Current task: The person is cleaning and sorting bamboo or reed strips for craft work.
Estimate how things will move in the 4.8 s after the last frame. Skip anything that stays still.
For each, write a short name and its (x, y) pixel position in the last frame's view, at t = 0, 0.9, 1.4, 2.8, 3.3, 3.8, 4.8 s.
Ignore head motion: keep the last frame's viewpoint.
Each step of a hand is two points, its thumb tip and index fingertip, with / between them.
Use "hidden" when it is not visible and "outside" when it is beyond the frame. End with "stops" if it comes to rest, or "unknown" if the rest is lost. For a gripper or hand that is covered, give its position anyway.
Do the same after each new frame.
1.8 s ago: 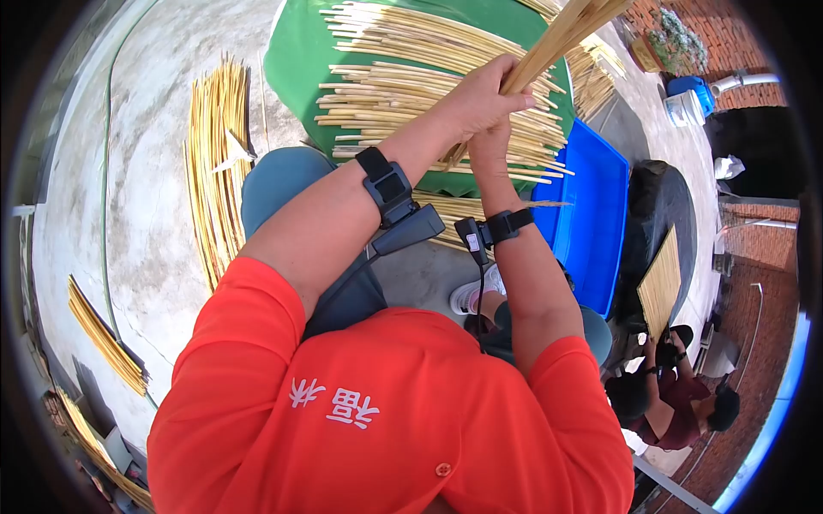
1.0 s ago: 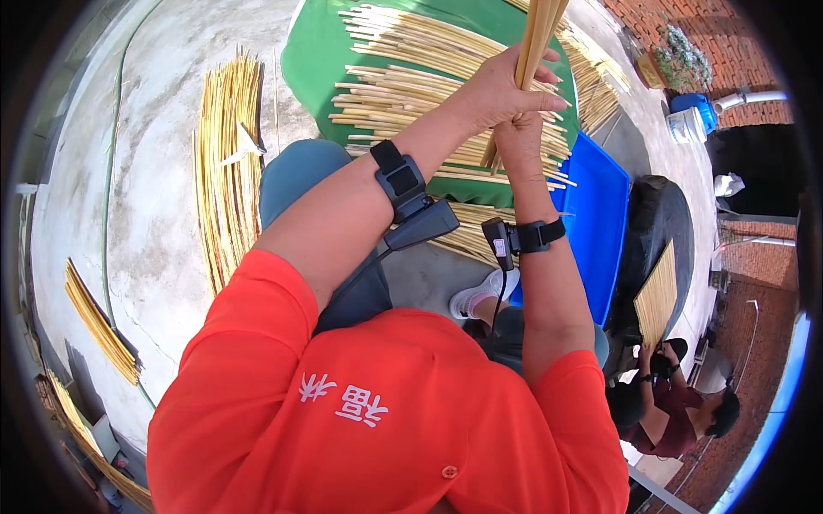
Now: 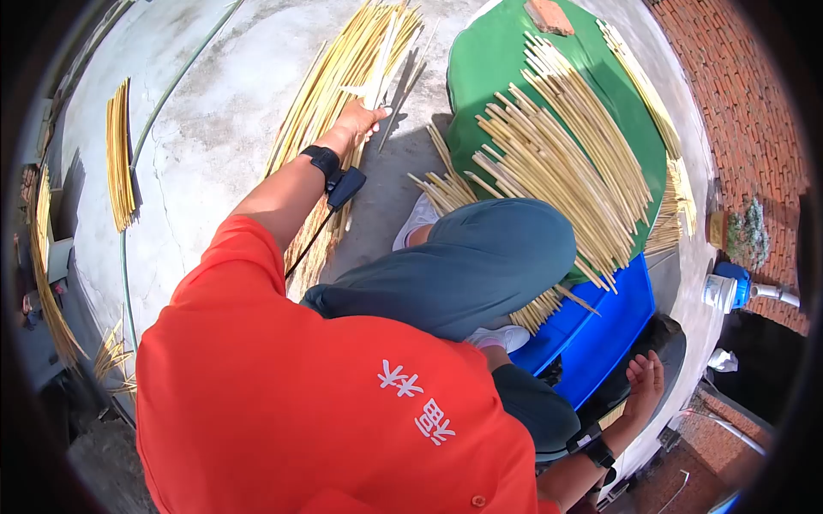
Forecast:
small bunch of thick cut stalks: (374, 90) (395, 158) stops
single thin tasseled reed: (393, 103) (393, 103) (398, 117) (255, 275) (265, 265) (270, 214) (267, 168)
left hand: (390, 109)/(381, 111) (409, 165)/(395, 153) (392, 132)/(382, 130) (252, 289)/(252, 291) (259, 277)/(257, 278) (245, 243)/(249, 233) (265, 212)/(260, 215)
right hand: (653, 358)/(651, 349) (589, 305)/(585, 300) (575, 291)/(573, 285) (578, 311)/(577, 302) (578, 319)/(579, 309) (578, 325)/(580, 313) (573, 330)/(575, 317)

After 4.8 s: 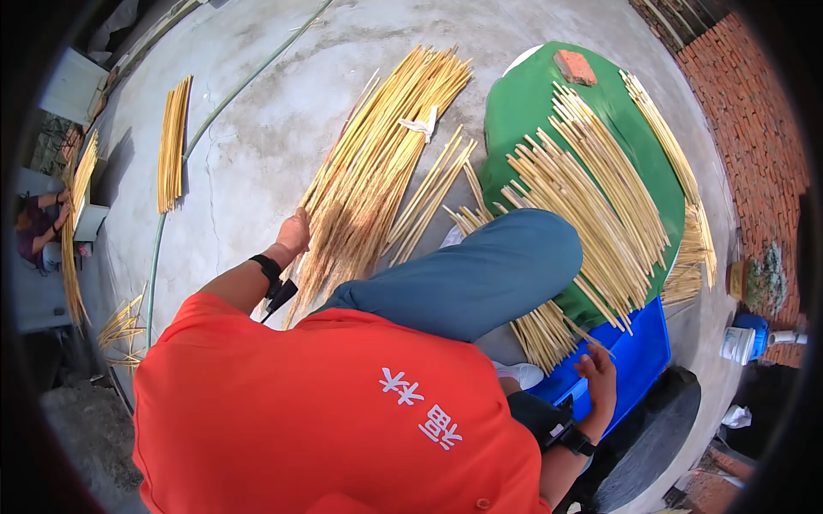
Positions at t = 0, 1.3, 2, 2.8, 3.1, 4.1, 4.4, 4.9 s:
reed bundle tied with white ribbon: (392, 171) (420, 169) (423, 155) (423, 155) (423, 155) (423, 155) (417, 161) (379, 153)
loose pile of long tasseled reeds: (358, 157) (358, 157) (373, 144) (373, 138) (376, 132) (368, 115) (369, 123) (369, 123)
left hand: (310, 216)/(305, 218) (433, 187)/(431, 166) (418, 155)/(408, 153) (371, 154)/(362, 147) (395, 157)/(390, 131) (394, 155)/(390, 144) (420, 180)/(409, 153) (389, 163)/(380, 132)
right hand: (584, 355)/(587, 344) (567, 328)/(567, 321) (565, 328)/(566, 321) (565, 328)/(566, 323) stops

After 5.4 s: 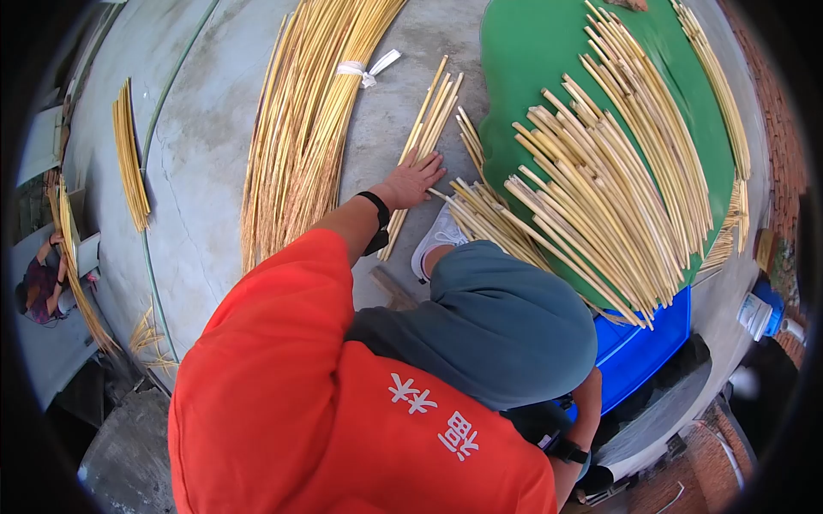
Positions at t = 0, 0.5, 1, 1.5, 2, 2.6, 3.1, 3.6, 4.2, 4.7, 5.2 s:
small bunch of thick cut stalks: (415, 161) (375, 158) (380, 108) stops
large pile of thick cut stalks: (615, 177) (615, 177) (615, 177) (615, 177) (609, 173) (612, 165) (612, 163) (612, 157) (625, 170) stops
single tasseled reed stalk: hidden hidden hidden hidden hidden hidden hidden hidden (691, 151) (702, 209) (660, 343)
left hand: (427, 194)/(445, 166) (406, 159)/(418, 123) (756, 329)/(782, 254) (696, 273)/(686, 256) (681, 327)/(676, 326) (596, 335)/(591, 328) (580, 305)/(585, 288) (582, 313)/(588, 296) (593, 322)/(596, 307) (601, 339)/(612, 322) (660, 365)/(667, 352)
right hand: (569, 362)/(575, 349) (576, 361)/(585, 349) (585, 385)/(595, 370) (613, 405)/(623, 390) (659, 221)/(675, 207) (660, 191)/(675, 174) (667, 167)/(680, 157) (682, 152)/(683, 148) (682, 155)/(690, 157) (701, 212)/(707, 216) (660, 371)/(666, 369)

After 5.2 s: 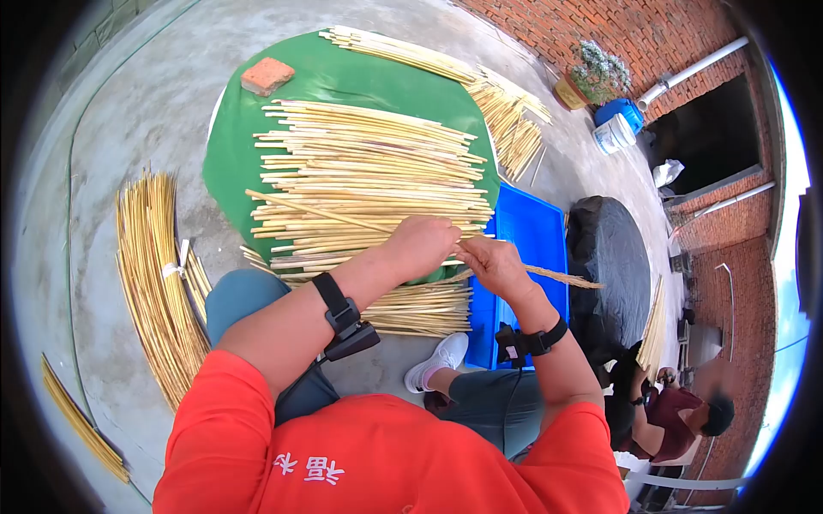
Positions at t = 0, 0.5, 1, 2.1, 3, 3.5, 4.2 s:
single tasseled reed stalk: (431, 242) (479, 172) (436, 204) (396, 183) (506, 266) (519, 258) (465, 242)
single tasseled reed stalk: (440, 290) (440, 290) hidden (444, 278) (547, 275) (529, 250) (476, 239)
left hand: (452, 251)/(448, 239) (463, 179)/(469, 193) (441, 191)/(450, 194) (416, 171)/(424, 184) (505, 285)/(504, 275) (531, 262)/(533, 261) (469, 235)/(454, 177)
right hand: (459, 253)/(465, 247) (523, 254)/(538, 228) (416, 269)/(412, 256) (442, 272)/(440, 274) (622, 261)/(610, 255) (585, 229)/(576, 216) (462, 291)/(453, 284)

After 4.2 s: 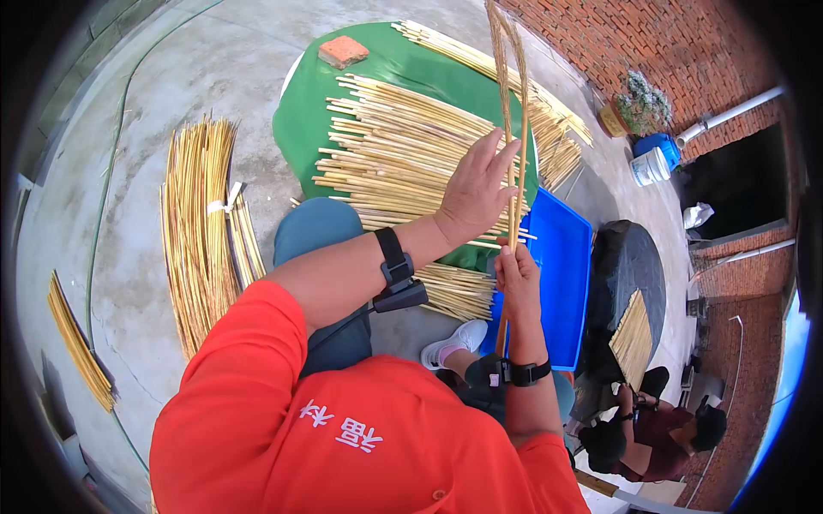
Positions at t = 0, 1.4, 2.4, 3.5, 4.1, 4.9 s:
single tasseled reed stalk: (512, 206) (189, 261) hidden hidden hidden hidden
single tasseled reed stalk: (521, 206) (193, 261) hidden hidden hidden hidden
pair of cut stalks: hidden hidden hidden hidden (431, 244) (424, 228)
left hand: (519, 191)/(515, 139) (202, 285)/(187, 274) (453, 115)/(458, 116) (451, 124)/(444, 120) (453, 138)/(450, 136) (457, 139)/(447, 131)
right hand: (504, 246)/(496, 241) (554, 316)/(552, 307) (526, 254)/(520, 253) (406, 290)/(416, 266) (410, 283)/(421, 259) (440, 220)/(434, 231)

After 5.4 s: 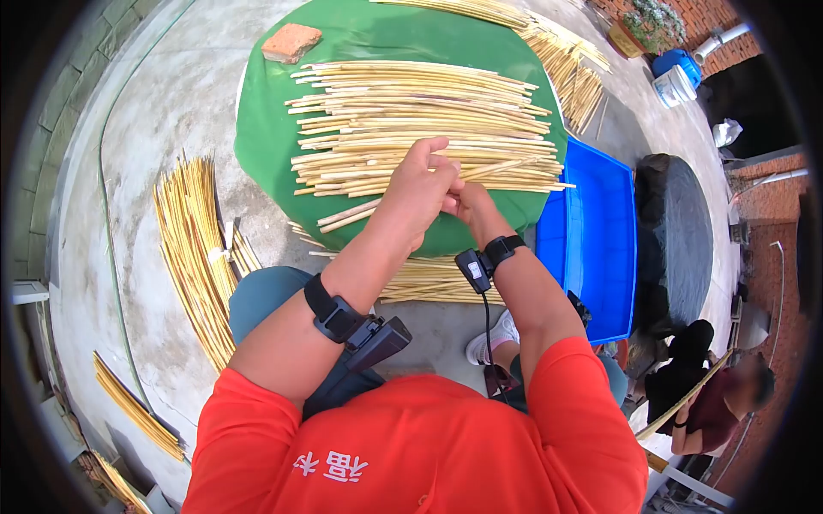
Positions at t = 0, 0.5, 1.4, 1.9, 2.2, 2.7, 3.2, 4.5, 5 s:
large pile of thick cut stalks: (424, 128) (418, 108) (439, 101) stops
dark maroon cloth: (499, 381) (499, 381) (499, 381) (499, 381) (502, 378) (506, 373) (509, 369) (589, 279) (587, 252)
pair of cut stalks: (418, 193) (411, 165) (436, 168) (451, 159) (451, 159) (451, 159) (451, 159) (438, 161) (461, 161)
left hand: (457, 157)/(448, 143) (459, 160)/(450, 143) (458, 161)/(448, 143) (459, 152)/(451, 136) (486, 169)/(473, 150) (455, 204)/(440, 188) (449, 256)/(438, 240) (396, 162)/(407, 139) (430, 174)/(422, 169)
right hand: (451, 175)/(439, 179) (446, 137)/(438, 142) (466, 160)/(454, 166) (592, 180)/(580, 185) (670, 296)/(658, 296) (500, 410)/(502, 403) (505, 385)/(506, 380) (639, 271)/(631, 233) (626, 246)/(627, 240)

